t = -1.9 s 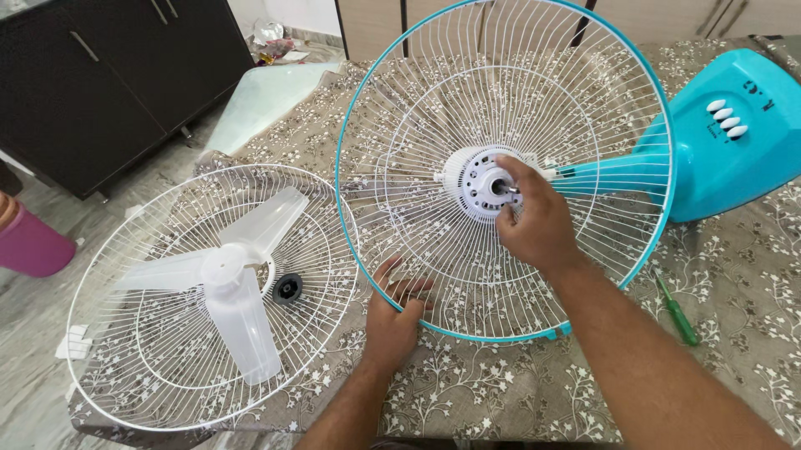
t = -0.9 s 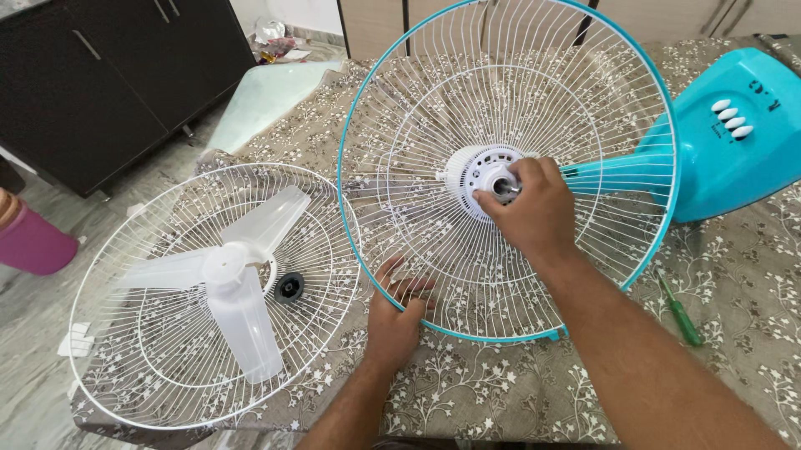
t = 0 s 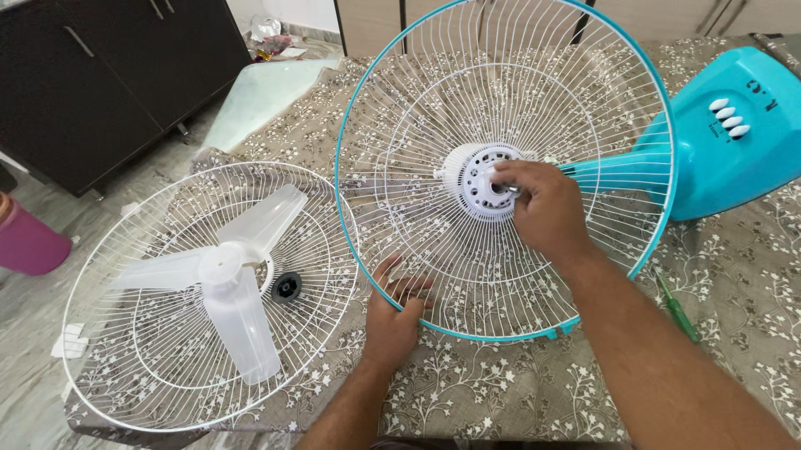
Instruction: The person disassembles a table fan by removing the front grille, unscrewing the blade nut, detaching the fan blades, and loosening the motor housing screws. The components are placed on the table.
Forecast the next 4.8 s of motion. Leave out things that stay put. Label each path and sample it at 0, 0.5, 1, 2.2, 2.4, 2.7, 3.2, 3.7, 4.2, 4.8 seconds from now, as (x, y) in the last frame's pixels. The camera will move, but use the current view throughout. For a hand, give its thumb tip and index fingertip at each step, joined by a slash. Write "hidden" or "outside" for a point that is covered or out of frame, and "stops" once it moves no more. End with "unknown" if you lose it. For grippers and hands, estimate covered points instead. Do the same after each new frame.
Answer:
right hand: (515, 197)/(496, 169) (510, 199)/(496, 177) (499, 203)/(500, 172) (497, 210)/(497, 181) (491, 206)/(506, 166) (488, 202)/(508, 172) (480, 203)/(516, 174) (499, 209)/(506, 171) (474, 198)/(518, 184) (487, 200)/(525, 165)

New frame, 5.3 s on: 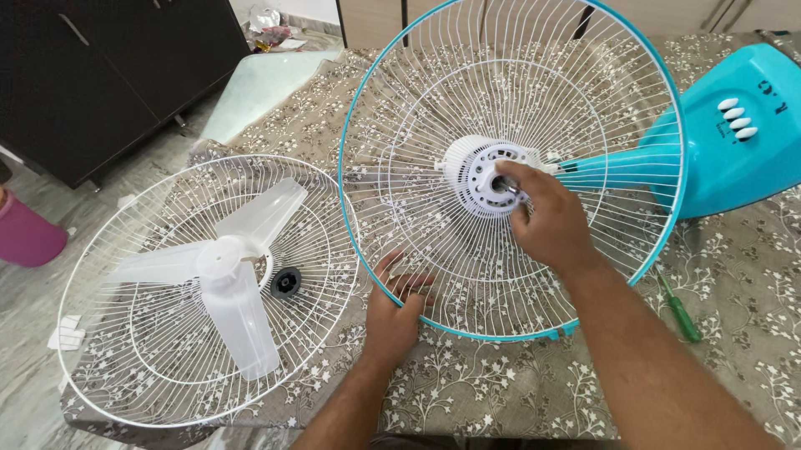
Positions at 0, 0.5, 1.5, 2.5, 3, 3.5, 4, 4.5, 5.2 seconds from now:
white plastic lock nut: (499, 185) (498, 185) (495, 202) (482, 317) (484, 309) (474, 313) (301, 299) hidden hidden
left hand: (415, 302)/(398, 253) (415, 301)/(398, 254) (411, 302)/(398, 255) (408, 296)/(393, 254) (456, 341)/(424, 311) (474, 322)/(465, 307) (303, 306)/(285, 293) (436, 330)/(405, 306) (430, 313)/(425, 293)
right hand: (510, 208)/(502, 166) (480, 201)/(511, 169) (486, 221)/(486, 185) (474, 329)/(476, 303) (471, 324)/(485, 299) (468, 338)/(494, 306) (458, 346)/(476, 316) (460, 347)/(474, 318) (750, 182)/outside

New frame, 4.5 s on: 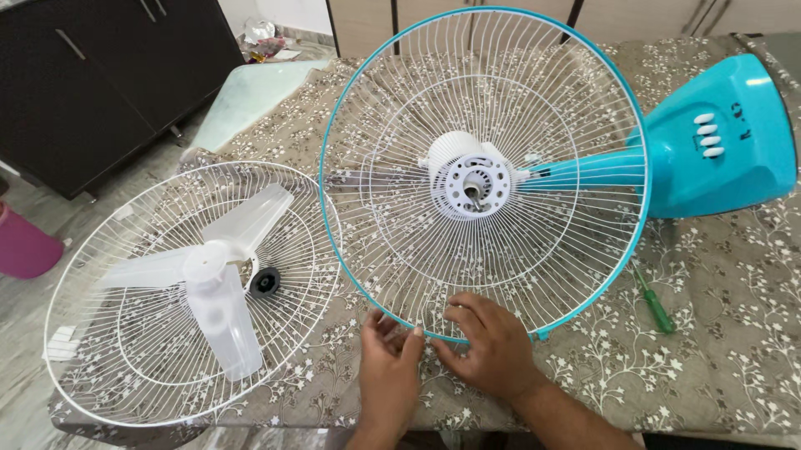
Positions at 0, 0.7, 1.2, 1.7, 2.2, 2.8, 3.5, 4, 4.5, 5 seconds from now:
teal-rimmed wire fan grille: (479, 183) (476, 182) (483, 195) (471, 214) (455, 228) (393, 197) (403, 176) (411, 182) (395, 205) (428, 198)
translucent three-blade fan propeller: (205, 264) (205, 264) (205, 264) (205, 264) (205, 264) (205, 264) (201, 269) (192, 235) (286, 167) (218, 266)
teal fan stand with white motor: (613, 167) (613, 167) (617, 167) (623, 168) (616, 185) (623, 199) stops
left hand: (415, 327)/(386, 305) (412, 312)/(408, 292) (414, 327)/(410, 304) (396, 363)/(398, 342) (353, 356)/(363, 343) (294, 347)/(311, 325) (276, 332)/(194, 297) (230, 296)/(181, 274) (329, 263)/(267, 219) (278, 296)/(252, 255)
right hand: (438, 343)/(450, 314) (712, 177)/outside (715, 159)/(761, 121) (726, 179)/(775, 142) (709, 238)/(787, 211) (597, 289)/(534, 246) (495, 275)/(511, 217) (499, 277)/(516, 224) (486, 295)/(498, 248) (501, 296)/(523, 250)

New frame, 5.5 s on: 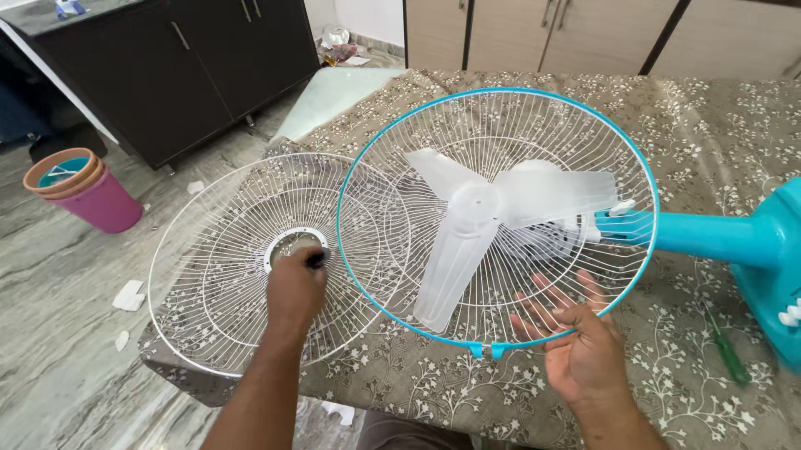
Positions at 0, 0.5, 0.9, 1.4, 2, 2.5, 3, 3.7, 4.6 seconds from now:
teal-rimmed wire fan grille: (483, 210) (416, 207) (312, 249) (284, 263) (291, 250) stops
black round blade nut: (317, 259) (237, 319) stops
green screwdriver: (725, 346) (725, 346) (725, 346) (725, 346) (725, 346) (730, 342) (736, 338) (730, 343) (761, 309)
left hand: (324, 271)/(319, 251) (309, 240)/(276, 207) (174, 323)/(170, 311) (162, 340)/(146, 325) (144, 336)/(103, 335) (473, 311)/(467, 297) (528, 243)/(541, 262) (543, 263)/(558, 285) (550, 291)/(562, 311)
right hand: (562, 312)/(581, 270) (511, 296)/(517, 253) (423, 276)/(414, 259) (411, 297)/(427, 279) (431, 336)/(434, 319) (665, 338)/(693, 324) (722, 358)/(751, 338) (719, 355)/(743, 337) (752, 322)/(776, 310)

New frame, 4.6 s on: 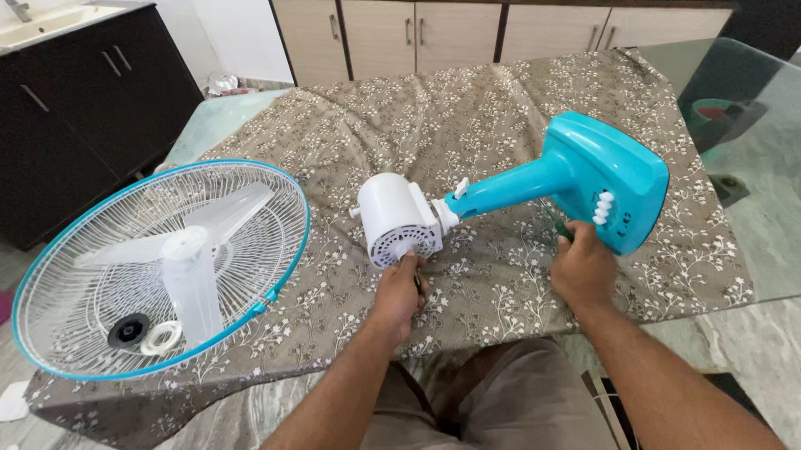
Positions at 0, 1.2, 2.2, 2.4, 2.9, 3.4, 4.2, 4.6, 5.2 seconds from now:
green screwdriver: (562, 228) (437, 310) (438, 300) (437, 300) (437, 304) (433, 293) (435, 290) (434, 299) (438, 302)
left hand: (412, 253)/(426, 267) (430, 288)/(430, 298) (439, 277)/(440, 294) (437, 276)/(441, 295) (436, 274)/(438, 291) (414, 260)/(423, 281) (440, 274)/(436, 290) (432, 267)/(433, 277) (436, 267)/(434, 274)
right hand: (560, 239)/(572, 225) (438, 301)/(440, 283) (442, 295)/(445, 285) (441, 295)/(444, 285) (449, 286)/(445, 278) (438, 287)/(446, 276) (432, 288)/(436, 276) (445, 287)/(436, 271) (443, 282)/(447, 281)

